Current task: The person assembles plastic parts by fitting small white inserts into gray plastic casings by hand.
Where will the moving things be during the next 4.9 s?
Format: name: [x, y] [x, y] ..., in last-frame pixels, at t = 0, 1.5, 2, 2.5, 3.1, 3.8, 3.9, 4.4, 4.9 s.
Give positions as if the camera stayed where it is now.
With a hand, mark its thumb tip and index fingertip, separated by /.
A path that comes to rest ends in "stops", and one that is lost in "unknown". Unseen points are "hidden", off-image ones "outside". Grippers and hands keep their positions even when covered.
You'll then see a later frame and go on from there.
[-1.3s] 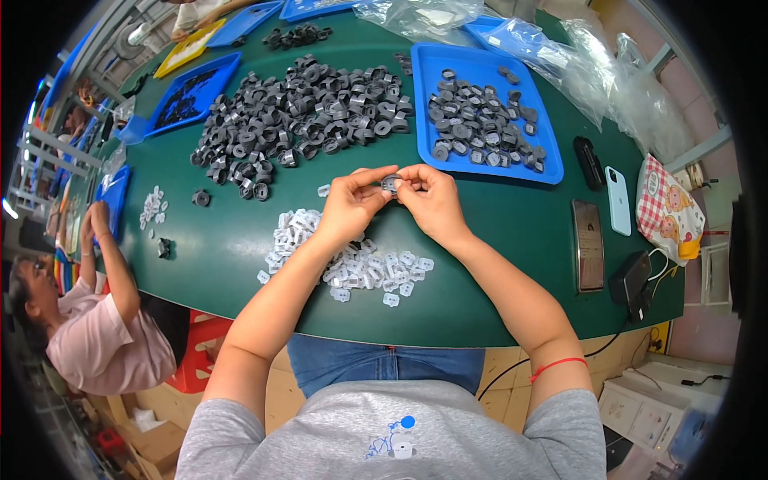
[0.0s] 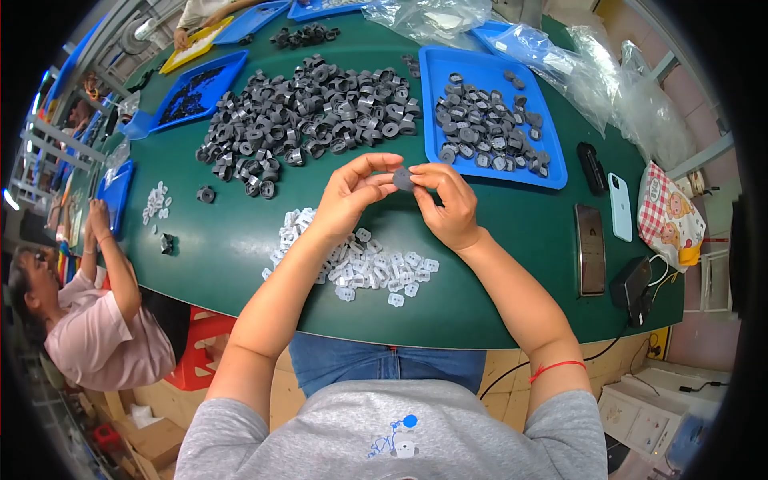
small white plastic insert: hidden [364, 178] [359, 196] [359, 196] hidden hidden hidden hidden hidden
small white plastic insert: hidden [375, 207] [393, 185] [396, 182] [399, 176] [393, 180] [398, 175] stops
gray plastic casing: hidden hidden hidden [362, 166] [376, 184] [390, 176] stops
left hand: [389, 189]/[396, 161] [360, 165]/[372, 165] [343, 163]/[344, 141] [361, 180]/[356, 163] [379, 196]/[377, 179] [390, 196]/[395, 166] [391, 193]/[396, 165] [388, 186]/[391, 164] [388, 189]/[389, 165]
right hand: [416, 185]/[420, 179] [380, 209]/[380, 202] [398, 191]/[392, 177] [399, 190]/[395, 178] [404, 183]/[401, 174] [404, 185]/[403, 179] [409, 181]/[407, 174] [410, 179]/[410, 173] [410, 181]/[409, 179]

